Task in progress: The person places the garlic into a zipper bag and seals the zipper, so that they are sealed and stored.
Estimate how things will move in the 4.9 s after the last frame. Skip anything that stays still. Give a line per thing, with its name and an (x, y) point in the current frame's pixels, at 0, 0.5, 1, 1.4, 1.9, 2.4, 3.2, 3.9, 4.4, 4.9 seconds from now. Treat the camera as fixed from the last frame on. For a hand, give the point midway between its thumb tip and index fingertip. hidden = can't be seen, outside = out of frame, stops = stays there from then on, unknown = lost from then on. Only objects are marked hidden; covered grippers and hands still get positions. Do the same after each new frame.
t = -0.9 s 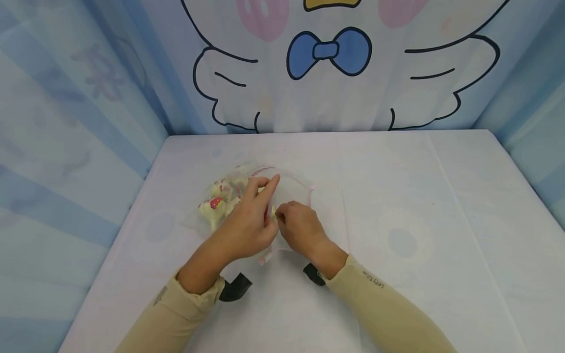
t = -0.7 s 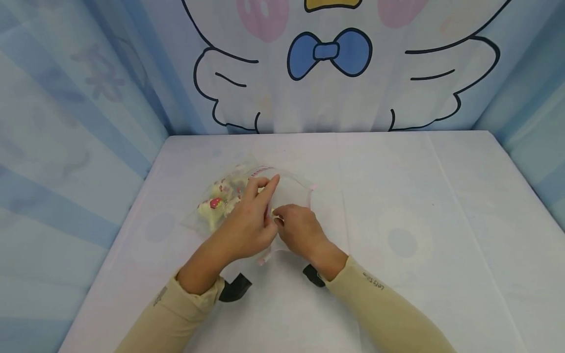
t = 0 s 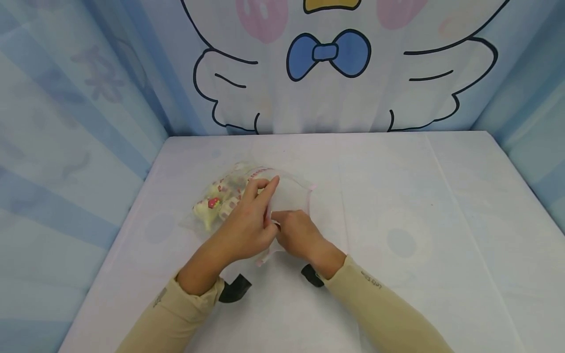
clear zipper bag with red lettering: (252, 208) (252, 208) (252, 208) (252, 208) (253, 207) (252, 207) (253, 208) (262, 199) (268, 196) (269, 194)
pale yellow garlic-like toy: hidden hidden hidden hidden hidden hidden (255, 204) (260, 190) (264, 186) (265, 186)
left hand: (276, 198) (277, 199) (276, 198) (277, 198) (279, 199) (278, 201) (262, 263) (251, 250) stops
right hand: (276, 226) (274, 223) (281, 221) (295, 214) (316, 197) (317, 190) (317, 185) (332, 180) (341, 177) (342, 177)

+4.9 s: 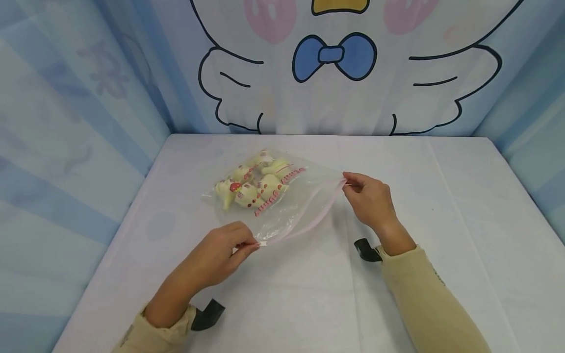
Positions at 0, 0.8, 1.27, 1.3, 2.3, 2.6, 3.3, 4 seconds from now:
right hand: (347, 179) (289, 210) (261, 235) (262, 235) (277, 227) (287, 221) (311, 206) (329, 195)

